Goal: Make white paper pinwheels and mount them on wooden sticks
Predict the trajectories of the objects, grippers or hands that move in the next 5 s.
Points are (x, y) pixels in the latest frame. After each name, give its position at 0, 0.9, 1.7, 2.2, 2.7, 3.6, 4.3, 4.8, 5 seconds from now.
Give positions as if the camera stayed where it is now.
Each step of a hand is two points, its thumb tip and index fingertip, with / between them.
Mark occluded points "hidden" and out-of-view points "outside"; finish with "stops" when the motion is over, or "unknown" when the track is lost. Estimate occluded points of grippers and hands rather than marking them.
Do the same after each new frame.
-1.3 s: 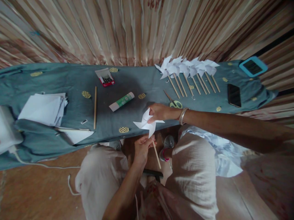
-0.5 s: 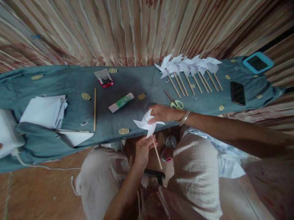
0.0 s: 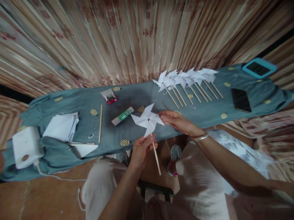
white paper pinwheel on a wooden stick: (149, 122) (153, 93) (156, 95) (157, 95) (155, 94) stops
left hand: (157, 136)/(155, 136) (158, 106)/(155, 106) (159, 113)/(155, 112) (159, 112)/(155, 112) (158, 112)/(154, 111) stops
right hand: (160, 118)/(157, 117) (154, 116)/(154, 120) (175, 94)/(173, 98) (168, 98)/(168, 102) (164, 100)/(164, 105) (170, 95)/(169, 99) (162, 101)/(164, 106) (155, 105)/(157, 110) (161, 101)/(161, 107)

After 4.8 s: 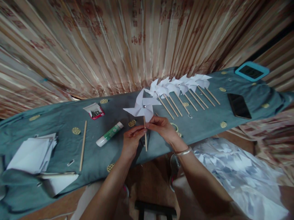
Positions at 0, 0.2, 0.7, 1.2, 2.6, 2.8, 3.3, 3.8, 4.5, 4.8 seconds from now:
right hand: (145, 125)/(148, 128) (152, 119)/(153, 123) (160, 108)/(162, 110) (152, 118)/(156, 123) (153, 118)/(155, 123) (153, 119)/(155, 123) (161, 112)/(163, 114) (154, 117)/(156, 121) (143, 123)/(148, 127) (159, 110)/(160, 120)

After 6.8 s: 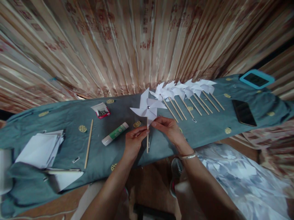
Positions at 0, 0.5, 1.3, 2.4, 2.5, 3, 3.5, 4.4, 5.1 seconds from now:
white paper pinwheel on a wooden stick: (148, 109) (152, 112) (148, 109) (137, 105) (136, 105) (145, 97) (157, 95) (156, 97) (156, 97)
left hand: (151, 131)/(148, 128) (153, 132)/(150, 129) (150, 131)/(147, 127) (144, 127)/(141, 124) (143, 127)/(140, 124) (139, 131)/(139, 128) (131, 135)/(133, 132) (130, 150)/(128, 153) unknown
right hand: (152, 123)/(155, 127) (167, 112)/(167, 114) (154, 121)/(157, 125) (140, 134)/(142, 134) (138, 137)/(140, 138) (151, 127)/(155, 131) (165, 113)/(166, 115) (145, 128)/(145, 124) (141, 133)/(141, 127)

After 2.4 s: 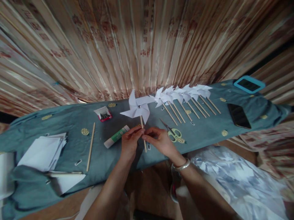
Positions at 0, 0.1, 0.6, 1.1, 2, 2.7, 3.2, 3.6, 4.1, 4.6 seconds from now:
white paper pinwheel on a wooden stick: (139, 109) (138, 108) (147, 101) (158, 99) stops
left hand: (145, 130)/(143, 127) (144, 129)/(141, 127) (142, 134)/(140, 130) (134, 137)/(135, 134) (134, 151)/(132, 154) unknown
right hand: (142, 137)/(144, 137) (140, 140)/(142, 140) (152, 130)/(156, 134) (165, 117)/(166, 119) (146, 130)/(146, 127) (142, 136)/(142, 130) stops

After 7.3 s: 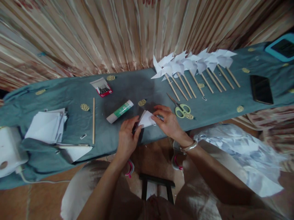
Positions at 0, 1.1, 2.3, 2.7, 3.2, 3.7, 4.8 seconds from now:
square sheet of white paper: (147, 119) (147, 118) (148, 120) (148, 121) (152, 122) (156, 124) (151, 127)
left hand: (141, 125)/(141, 119) (152, 137)/(152, 125) (137, 137)/(137, 129) (144, 129)/(145, 116) (147, 130)/(153, 130) (151, 131)/(156, 128) (147, 135)/(147, 128)
right hand: (152, 116)/(151, 117) (151, 115)/(151, 116) (164, 119)/(162, 110) (154, 124)/(154, 124) (160, 130)/(157, 129) (169, 130)/(159, 129) (157, 123)/(157, 125)

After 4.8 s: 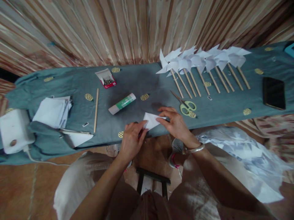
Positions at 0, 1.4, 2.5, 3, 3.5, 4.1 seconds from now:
square sheet of white paper: (151, 121) (152, 118) (151, 121) (151, 121) (154, 119) (157, 116)
left hand: (146, 129)/(147, 122) (144, 127)/(151, 123) (143, 136)/(148, 131) (139, 139)/(144, 135) (135, 141)/(141, 136) (148, 120)/(145, 113)
right hand: (157, 118)/(157, 120) (155, 116)/(156, 114) (162, 117)/(161, 108) (161, 118)/(158, 111) (163, 117)/(164, 118) (167, 116)/(166, 115)

